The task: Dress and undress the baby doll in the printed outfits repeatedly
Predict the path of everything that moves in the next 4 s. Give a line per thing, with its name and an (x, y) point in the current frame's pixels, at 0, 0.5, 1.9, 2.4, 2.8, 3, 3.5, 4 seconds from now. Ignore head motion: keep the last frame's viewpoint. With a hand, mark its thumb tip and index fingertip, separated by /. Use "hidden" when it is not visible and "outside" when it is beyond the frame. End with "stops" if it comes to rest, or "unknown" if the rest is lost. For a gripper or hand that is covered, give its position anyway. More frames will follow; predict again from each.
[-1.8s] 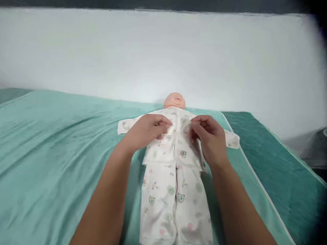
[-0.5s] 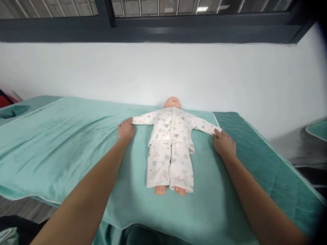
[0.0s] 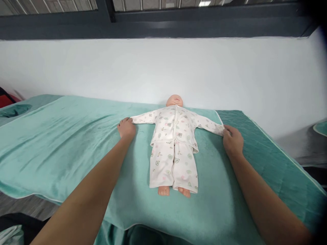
left hand: (130, 125)/(133, 119) (131, 124)/(134, 118) (132, 127)/(132, 120) (150, 183)/(153, 170) (157, 184)/(158, 187) (155, 188)/(156, 192) (154, 194)/(153, 184) (160, 190)/(155, 177)
right hand: (226, 130)/(223, 126) (225, 129)/(223, 124) (224, 130)/(226, 126) (202, 189)/(202, 173) (192, 190)/(191, 187) (198, 193)/(195, 190) (199, 197)/(197, 189) (173, 190)/(168, 188)

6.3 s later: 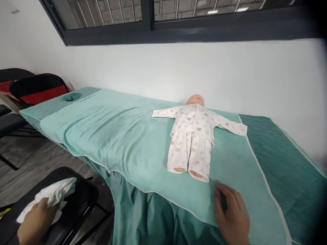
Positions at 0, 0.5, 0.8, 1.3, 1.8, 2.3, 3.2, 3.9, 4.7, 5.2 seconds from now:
white onesie with teal print: hidden hidden hidden (194, 171) (284, 154) (287, 184) stops
right hand: (216, 194)/(216, 185) (214, 193)/(214, 187) (203, 204)/(202, 187) (206, 200)/(200, 172) (295, 167)/(316, 160) (236, 164)/(244, 151) (198, 108)/(197, 103) (196, 106)/(195, 104) (199, 105)/(197, 103) (201, 106)/(199, 107)

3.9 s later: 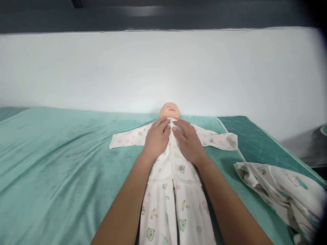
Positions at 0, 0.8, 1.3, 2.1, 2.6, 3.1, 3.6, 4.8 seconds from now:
white printed baby shirt: (172, 152) (172, 152) (172, 152) (174, 152) (174, 151) (175, 152) (175, 152) (201, 149)
left hand: (168, 126)/(172, 120) (169, 126)/(177, 120) (174, 129)/(178, 128) (176, 132)/(181, 131) (171, 152)/(174, 151) (174, 154)/(176, 156) (174, 153)/(177, 152) (142, 136)/(141, 132)
right hand: (175, 129)/(172, 123) (179, 127)/(175, 122) (181, 130)/(179, 132) (184, 136)/(180, 134) (183, 150)/(183, 148) (179, 152)/(178, 152) (181, 151)/(178, 152) unknown

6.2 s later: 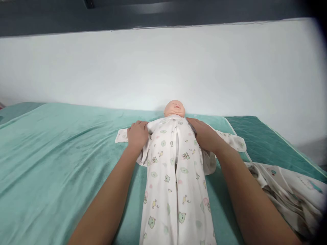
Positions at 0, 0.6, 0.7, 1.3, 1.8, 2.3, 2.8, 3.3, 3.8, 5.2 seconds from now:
baby doll: (175, 142) (175, 142) (175, 142) (177, 139) (179, 140) (187, 141) (183, 143) (175, 143) (171, 139) (162, 138)
white printed baby shirt: (205, 153) (207, 152) (208, 152) (143, 150) (146, 148) (151, 149) (150, 149) (207, 146) (208, 150) (208, 151)
left hand: (145, 126)/(149, 124) (145, 136)/(146, 125) (145, 136)/(146, 125) (142, 129)/(143, 127) (138, 128)/(144, 123) (140, 132)/(144, 124) (146, 130)/(145, 125) (161, 128)/(169, 119) (206, 133)/(206, 130) (199, 132)/(200, 127)
right hand: (197, 132)/(188, 119) (198, 134)/(194, 124) (197, 132)/(192, 118) (145, 130)/(144, 129) (148, 130)/(146, 127) (155, 127)/(153, 124) (177, 120)/(173, 118) (215, 133)/(211, 125) (214, 129)/(213, 128) (223, 126)/(220, 119)

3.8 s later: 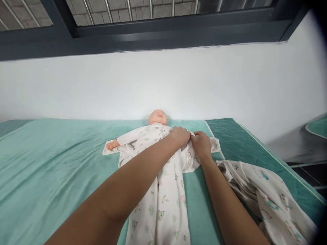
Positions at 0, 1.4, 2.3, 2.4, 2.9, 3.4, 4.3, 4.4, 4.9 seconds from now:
baby doll: (158, 146) (149, 147) (156, 148) (156, 148) (156, 148) (156, 148) (156, 147) (157, 145) (157, 143)
white printed baby shirt: (190, 154) (183, 155) (188, 152) stops
white printed baby pants: (161, 193) (161, 193) (149, 189) (149, 190) (148, 205) (152, 213) (154, 204) (155, 196) (156, 187)
left hand: (186, 139)/(187, 136) (178, 139)/(180, 134) (144, 137)/(141, 144) (145, 139)/(140, 149) (146, 140)/(138, 153) (129, 157)/(132, 164) (138, 164)/(136, 163) (138, 156)/(137, 159) (138, 155)/(137, 159)
right hand: (192, 135)/(193, 133) (195, 132)/(194, 126) (156, 147)/(160, 134) (155, 149)/(159, 136) (149, 157)/(155, 149) (180, 154)/(178, 160) (164, 170)/(171, 167) (165, 163)/(174, 164) (169, 155)/(172, 157)

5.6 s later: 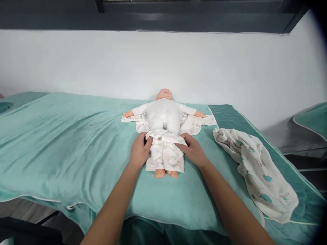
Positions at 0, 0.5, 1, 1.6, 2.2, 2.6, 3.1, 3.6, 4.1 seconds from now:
white printed baby pants: (165, 151) (166, 142) (166, 140) (165, 152) (167, 157) (169, 181) outside outside (78, 214)
left hand: (151, 137)/(151, 139) (153, 123)/(152, 126) (153, 122)/(152, 126) (149, 145)/(152, 145) (164, 176)/(157, 153) (163, 185)/(152, 184) outside/(122, 225) (77, 171)/(54, 159) (59, 131)/(88, 107)
right hand: (176, 143)/(179, 143) (171, 129)/(174, 128) (172, 124)/(176, 128) (173, 161)/(175, 150) (172, 170)/(176, 154) (179, 179)/(186, 172) outside/(193, 233) unknown

